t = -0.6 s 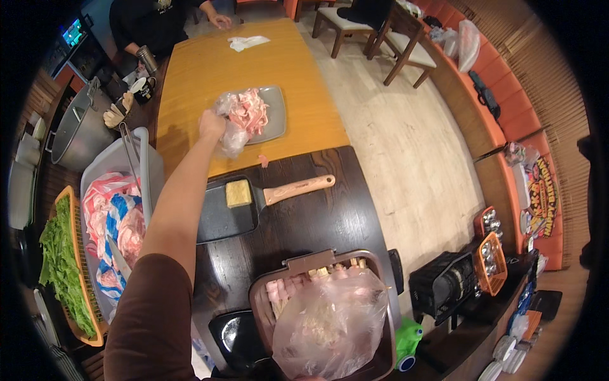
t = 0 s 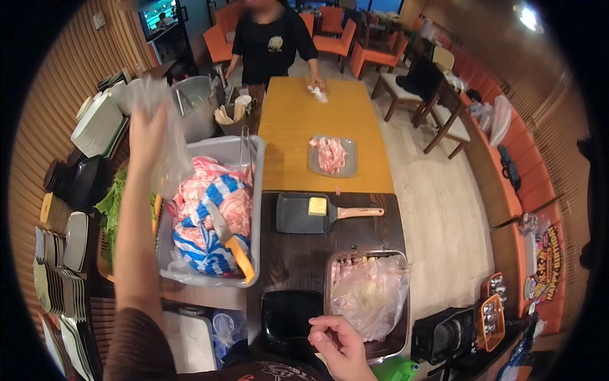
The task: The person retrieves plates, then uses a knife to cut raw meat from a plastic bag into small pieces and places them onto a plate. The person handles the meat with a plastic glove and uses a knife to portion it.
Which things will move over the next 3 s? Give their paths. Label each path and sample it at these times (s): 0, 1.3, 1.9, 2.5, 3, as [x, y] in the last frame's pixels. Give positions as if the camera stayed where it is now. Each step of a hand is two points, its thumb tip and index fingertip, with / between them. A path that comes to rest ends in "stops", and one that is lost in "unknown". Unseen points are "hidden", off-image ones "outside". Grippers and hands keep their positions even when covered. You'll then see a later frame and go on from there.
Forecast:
gray square plate of sliced raw meat: [332, 156] [332, 156] [332, 156] [303, 172] [312, 115]
clear plastic bag: [164, 135] [194, 219] stops
left hand: [161, 105]/[154, 91] [337, 206]/[336, 198] [357, 156]/[354, 161] [314, 190]/[310, 194] [323, 136]/[320, 137]
right hand: [311, 336]/[311, 323] [442, 380]/[442, 373] [499, 288]/[497, 286] [465, 212]/[464, 213] [428, 120]/[427, 121]

